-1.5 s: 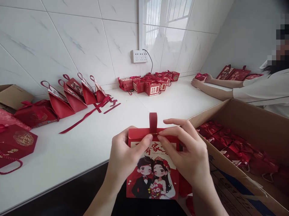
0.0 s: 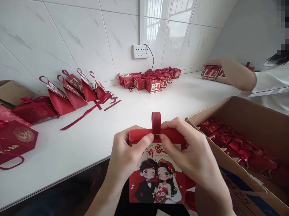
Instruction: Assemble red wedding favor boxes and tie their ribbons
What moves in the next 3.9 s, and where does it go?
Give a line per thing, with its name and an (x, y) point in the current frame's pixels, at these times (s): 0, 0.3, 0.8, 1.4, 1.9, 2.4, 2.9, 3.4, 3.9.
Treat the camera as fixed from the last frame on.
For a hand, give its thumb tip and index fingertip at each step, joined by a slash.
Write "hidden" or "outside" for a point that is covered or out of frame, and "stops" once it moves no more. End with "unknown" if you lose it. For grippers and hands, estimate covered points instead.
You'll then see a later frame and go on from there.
red favor box with cartoon bride and groom: (157, 167) (157, 166) (158, 168) (160, 170) (160, 170) (161, 170) (168, 165) (187, 152) (204, 147)
left hand: (153, 133)/(151, 142) (152, 134)/(153, 143) (156, 133)/(154, 143) (158, 134)/(155, 133) (159, 136)/(158, 141) (159, 136)/(158, 143) (169, 132)/(166, 140) (189, 120)/(186, 129) (204, 119)/(200, 127)
right hand: (163, 135)/(160, 133) (162, 134)/(161, 133) (163, 133)/(167, 132) (164, 133)/(169, 134) (164, 135)/(169, 136) (165, 135)/(174, 137) (173, 131)/(178, 133) (193, 122)/(200, 123) (209, 119)/(214, 120)

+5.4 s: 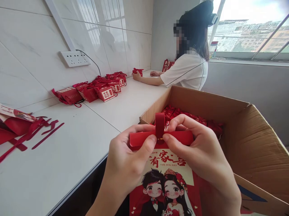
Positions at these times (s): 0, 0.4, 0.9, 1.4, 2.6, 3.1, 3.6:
red favor box with cartoon bride and groom: (163, 179) (165, 181) (171, 181) (177, 175) (191, 175) (261, 125) (226, 139)
left hand: (158, 133)/(154, 128) (162, 140)/(158, 139) (162, 139)/(162, 136) (169, 137)/(170, 136) (184, 147)/(182, 145) (178, 144)/(179, 138) (177, 145)/(179, 140)
right hand: (163, 135)/(168, 134) (165, 135)/(169, 135) (170, 137)/(174, 134) (175, 136)/(177, 132) (197, 167)/(197, 166) outside (243, 121)/(241, 127)

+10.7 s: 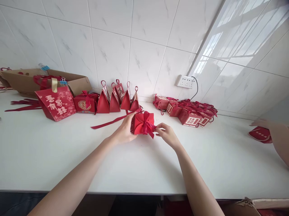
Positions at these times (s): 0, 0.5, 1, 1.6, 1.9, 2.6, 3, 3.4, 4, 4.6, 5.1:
red hexagonal favor box with ribbon bow: (143, 124) (146, 131) (146, 133) (146, 128) (145, 126) (144, 126) (145, 126) (145, 127) (145, 126) (144, 127) (142, 126)
left hand: (138, 133)/(137, 111) (134, 135)/(144, 116) (133, 123)/(141, 118) (143, 128)/(134, 130) (137, 124)/(132, 127) (136, 120)/(134, 125) (138, 121)/(135, 126) (140, 122)/(135, 126) (139, 120)/(134, 126) (140, 121)/(135, 124) (144, 126)/(135, 113)
right hand: (156, 128)/(156, 129) (156, 125)/(154, 122) (160, 122)/(157, 132) (156, 123)/(157, 127) (157, 122)/(157, 127) (157, 122)/(157, 127) (157, 122)/(157, 128) (156, 122)/(156, 129) (157, 123)/(158, 129) (156, 123)/(156, 128) (151, 126)/(151, 131)

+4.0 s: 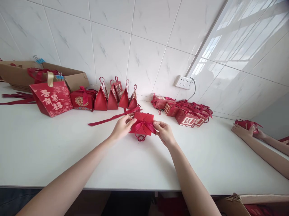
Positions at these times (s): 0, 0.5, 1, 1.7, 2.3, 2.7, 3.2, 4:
red hexagonal favor box with ribbon bow: (143, 125) (142, 125) (139, 125) (138, 125) (138, 125) (137, 124) (138, 124) (141, 126)
left hand: (137, 119)/(132, 124) (138, 119)/(132, 122) (141, 124)/(133, 111) (141, 122)/(130, 113) (139, 122)/(129, 113) (139, 122)/(128, 113) (139, 122)/(129, 114) (144, 127)/(134, 116)
right hand: (154, 122)/(155, 128) (153, 122)/(153, 126) (149, 124)/(148, 129) (145, 131)/(150, 135) (146, 132)/(150, 136) (145, 136)/(149, 143) (134, 138)/(136, 144) (152, 123)/(153, 134)

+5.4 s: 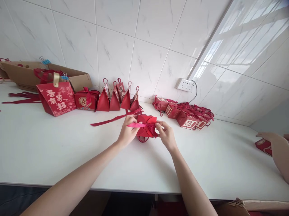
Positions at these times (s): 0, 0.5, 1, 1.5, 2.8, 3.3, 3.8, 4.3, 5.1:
red hexagonal favor box with ribbon bow: (146, 127) (146, 127) (144, 126) (140, 123) (142, 126) (144, 129) (147, 134) (145, 130) (144, 127)
left hand: (141, 122)/(137, 127) (145, 130)/(139, 121) (144, 131)/(141, 115) (140, 125)/(136, 112) (142, 130)/(141, 116) (147, 143)/(145, 117) (148, 150)/(149, 120) (144, 136)/(146, 120) (143, 130)/(140, 133)
right hand: (156, 122)/(155, 128) (154, 123)/(156, 129) (151, 127)/(154, 131) (168, 119)/(169, 124) (152, 128)/(151, 131) (150, 133)/(151, 134) (148, 134)/(148, 133) (152, 129)/(151, 131) (153, 127)/(155, 132)

